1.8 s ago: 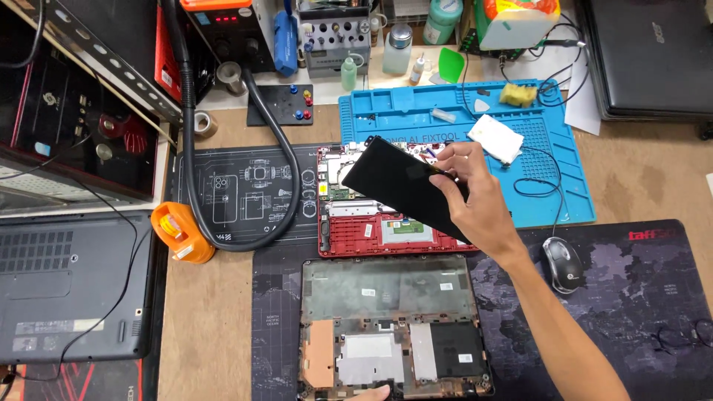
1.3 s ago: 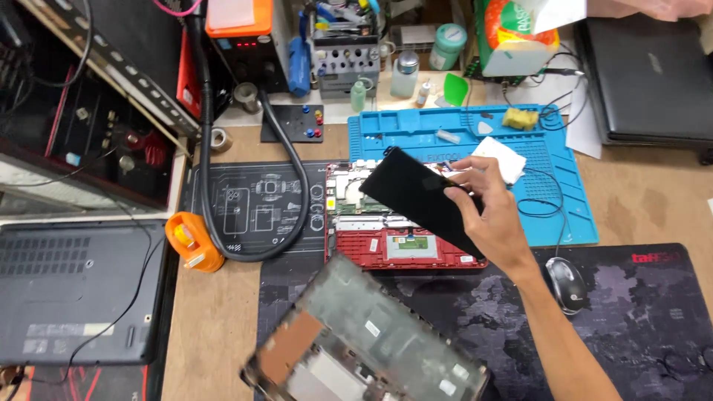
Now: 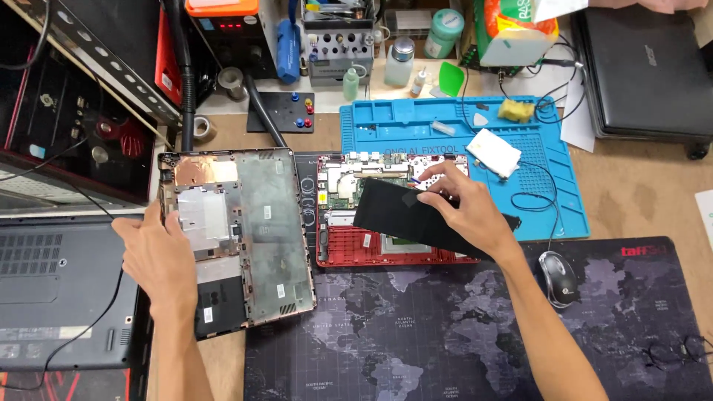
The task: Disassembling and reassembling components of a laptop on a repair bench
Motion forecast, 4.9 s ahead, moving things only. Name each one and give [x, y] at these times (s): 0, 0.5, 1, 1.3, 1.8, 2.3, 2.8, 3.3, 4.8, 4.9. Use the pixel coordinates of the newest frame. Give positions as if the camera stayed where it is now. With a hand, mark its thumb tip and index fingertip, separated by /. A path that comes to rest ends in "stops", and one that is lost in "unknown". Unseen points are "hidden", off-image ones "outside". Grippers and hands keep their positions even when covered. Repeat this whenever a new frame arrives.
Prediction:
flat black laptop battery: [423, 218] [395, 231] [398, 234] stops
left hand: [171, 216]/[157, 207] [317, 266]/[311, 249] [375, 289]/[361, 257] [375, 289]/[362, 258] [373, 291]/[363, 259] [371, 289]/[363, 258] [380, 255]/[363, 220] [384, 256]/[364, 219] [390, 253]/[373, 216] [389, 253]/[373, 217]
right hand: [419, 197]/[421, 182] [377, 211]/[375, 202] [367, 225]/[370, 200] [357, 229]/[368, 207] [361, 229]/[369, 207] [374, 250]/[376, 217] [436, 244]/[445, 220] [443, 239]/[451, 219] [434, 243]/[441, 219] [434, 243]/[441, 219]

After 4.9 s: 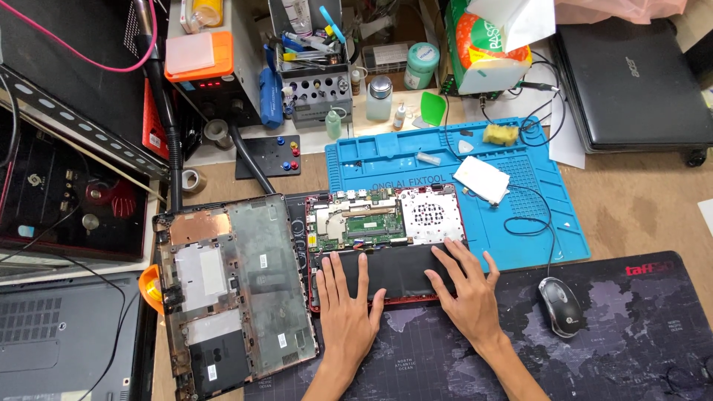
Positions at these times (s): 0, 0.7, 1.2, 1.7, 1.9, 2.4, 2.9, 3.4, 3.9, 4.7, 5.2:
black laptop bottom cover: [236, 294] [236, 294] [236, 294] [225, 305] [229, 318] [347, 296] [347, 300] [344, 296] [316, 338] [341, 312] [333, 313]
black rectangular access panel: hidden hidden hidden hidden hidden hidden hidden hidden [344, 283] [357, 272] [342, 271]
left hand: [384, 289]/[364, 255] [318, 280]/[306, 258] [198, 293]/[173, 277] [173, 298]/[136, 296] [176, 309]/[160, 305] [309, 282]/[299, 264] [309, 283]/[300, 269] [307, 279]/[294, 258] [332, 378]/[312, 350] [302, 312]/[302, 295] [283, 291]/[295, 264]
right hand: [429, 275]/[433, 251] [358, 310]/[359, 283] [302, 353]/[303, 317] [302, 359]/[308, 317] [306, 354]/[311, 314] [385, 308]/[384, 283] [387, 312]/[386, 285] [392, 326]/[383, 287] outside [340, 312]/[375, 250] [409, 296]/[429, 253]

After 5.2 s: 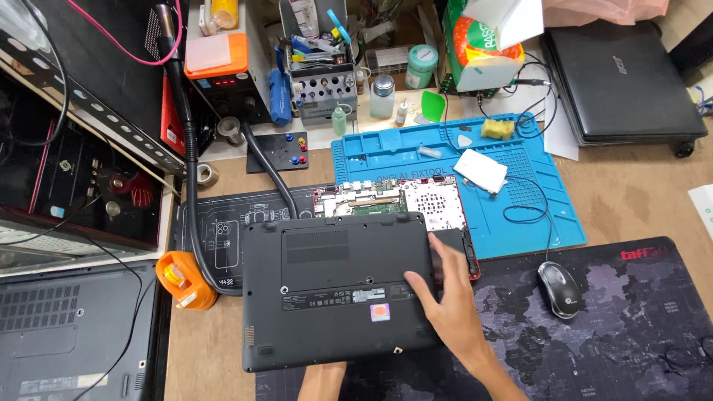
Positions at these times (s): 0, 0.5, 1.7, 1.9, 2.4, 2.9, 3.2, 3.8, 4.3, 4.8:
black laptop bottom cover: [340, 292] [370, 279] [362, 283] stops
black rectangular access panel: [348, 254] [376, 247] stops
black tweezers: hidden hidden hidden hidden hidden [452, 185] [465, 212] [451, 207] [430, 213] [439, 205]
left hand: [294, 266]/[304, 245] [256, 268]/[278, 250] [282, 221]/[287, 217] [282, 221]/[286, 218] [282, 222]/[287, 219] [293, 226]/[291, 218] [388, 256]/[380, 236] [407, 268]/[394, 234] stops
right hand: [412, 274]/[430, 235] [450, 266]/[453, 239] [372, 157]/[374, 153] [327, 108]/[328, 91] [313, 90]/[317, 88] [457, 173]/[444, 160] [465, 202]/[453, 190] [436, 223]/[433, 217] [416, 235]/[419, 232] [430, 214]/[425, 210]

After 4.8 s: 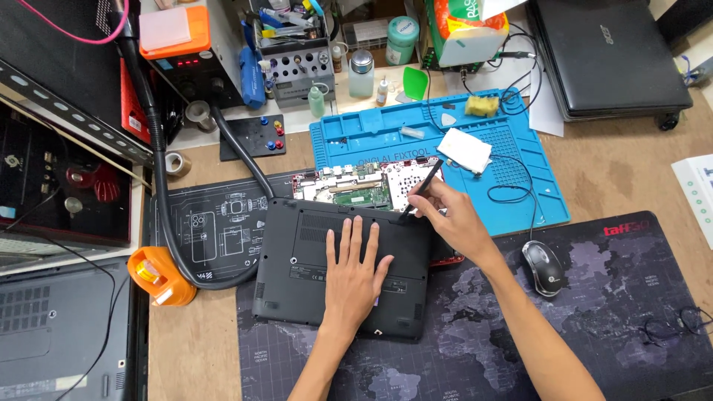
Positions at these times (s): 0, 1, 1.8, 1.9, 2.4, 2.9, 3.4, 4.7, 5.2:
black tweezers: [421, 189] [397, 185] [404, 184] [403, 184] [403, 183] [390, 165] [331, 171] [309, 160] [305, 167]
left hand: [393, 257]/[378, 225] [396, 240]/[378, 211] [395, 238]/[378, 216] [394, 238]/[377, 216] [394, 239]/[378, 216] [389, 237]/[376, 218] [391, 236]/[374, 219] [372, 240]/[374, 216] [372, 240]/[375, 216]
right hand: [412, 198]/[407, 195] [388, 201]/[391, 202] [393, 202]/[393, 204] [393, 201]/[391, 203] [395, 200]/[394, 208] [388, 172]/[387, 172] [338, 183]/[339, 180] [310, 175]/[320, 176] [308, 181]/[312, 180]

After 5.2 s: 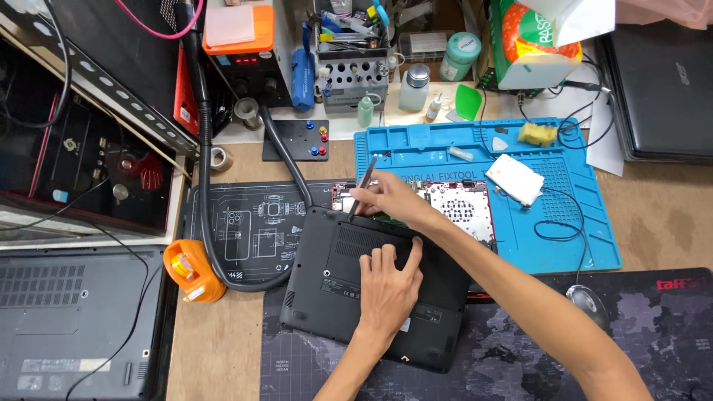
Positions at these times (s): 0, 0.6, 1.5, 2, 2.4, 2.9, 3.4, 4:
black rectangular access panel: [392, 255] [392, 255] [392, 255] [392, 255] [392, 255] [394, 259] [534, 197] [562, 211]
black tweezers: [362, 187] [435, 186] [514, 288] [557, 223] [544, 248] stops
left hand: [409, 263]/[417, 239] [417, 263]/[418, 241] [418, 263]/[418, 242] [423, 264]/[423, 243] [422, 264]/[423, 240] [419, 266]/[410, 237] [413, 266]/[400, 235] [341, 253]/[323, 229]
right hand: [351, 193]/[354, 193] [427, 180]/[423, 181] [494, 283]/[480, 288] [536, 232]/[541, 235] [479, 257]/[477, 236] [431, 250]/[433, 245] [578, 210]/[577, 220] [475, 306]/[481, 278]

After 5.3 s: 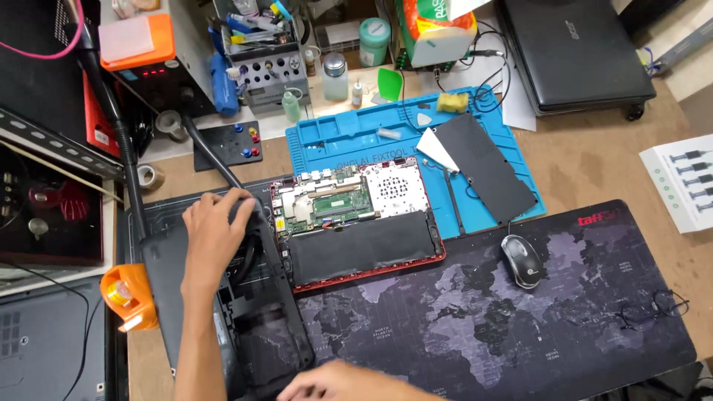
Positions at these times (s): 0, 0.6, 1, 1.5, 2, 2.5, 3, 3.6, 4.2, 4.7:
black laptop bottom cover: [226, 303] [220, 290] stops
small connector piece: hidden hidden [425, 135] [390, 157] [373, 166] [360, 168] [353, 167] stops
left hand: [251, 203]/[252, 202] [353, 198]/[345, 180] [367, 187]/[357, 166] [367, 182]/[356, 167] [354, 180]/[354, 166] [340, 184]/[349, 167] stops
right hand: [298, 397]/[282, 393] [425, 165]/[432, 155] [424, 134]/[430, 134] [391, 151]/[391, 147] [379, 162]/[376, 157] [369, 165]/[367, 163] [360, 165]/[358, 162] stops

